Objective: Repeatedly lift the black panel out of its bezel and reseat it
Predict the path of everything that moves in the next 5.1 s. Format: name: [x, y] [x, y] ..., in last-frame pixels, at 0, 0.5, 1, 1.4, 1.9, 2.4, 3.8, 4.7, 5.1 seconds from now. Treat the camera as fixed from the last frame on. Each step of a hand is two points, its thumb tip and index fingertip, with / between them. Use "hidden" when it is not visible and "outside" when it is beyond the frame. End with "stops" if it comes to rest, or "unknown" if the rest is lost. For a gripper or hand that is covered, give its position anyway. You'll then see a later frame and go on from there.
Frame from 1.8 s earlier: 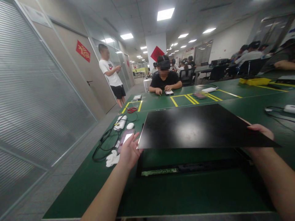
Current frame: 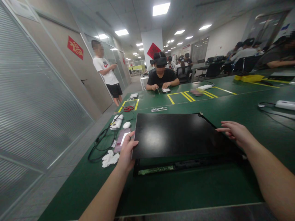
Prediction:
left hand: [138, 141]/[135, 133] [139, 141]/[137, 133] [140, 142]/[138, 134] [143, 143]/[139, 136] [145, 141]/[140, 136] [146, 141]/[143, 132] [143, 142]/[141, 136] [143, 146]/[142, 141] [143, 148]/[142, 144]
right hand: [221, 125]/[221, 123] [220, 126]/[219, 125] [216, 128]/[216, 127] [216, 129]/[215, 129] [216, 130]/[215, 130] [216, 130]/[216, 132] [218, 130]/[217, 133] stops

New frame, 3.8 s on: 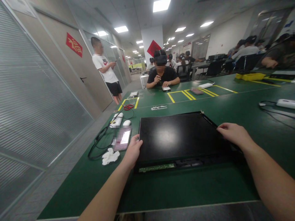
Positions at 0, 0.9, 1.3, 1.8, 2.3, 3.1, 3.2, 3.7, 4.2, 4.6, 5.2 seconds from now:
left hand: [144, 140]/[141, 134] [143, 144]/[142, 139] [143, 146]/[143, 142] [143, 147]/[142, 142] [143, 147]/[142, 142] [144, 146]/[143, 137] [146, 147]/[145, 137] [157, 163]/[160, 153] [143, 152]/[145, 144] [142, 157]/[144, 143] [139, 167]/[148, 147]

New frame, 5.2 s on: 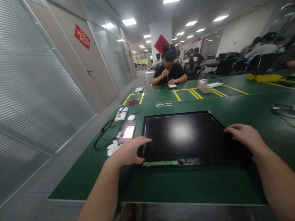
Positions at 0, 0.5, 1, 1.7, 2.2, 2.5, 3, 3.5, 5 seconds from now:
left hand: [142, 160]/[151, 142] [139, 161]/[152, 143] [140, 162]/[152, 147] [140, 159]/[150, 149] [143, 143]/[146, 134] [141, 143]/[145, 134] [141, 137]/[144, 130] [143, 133]/[140, 128] [147, 133]/[149, 129]

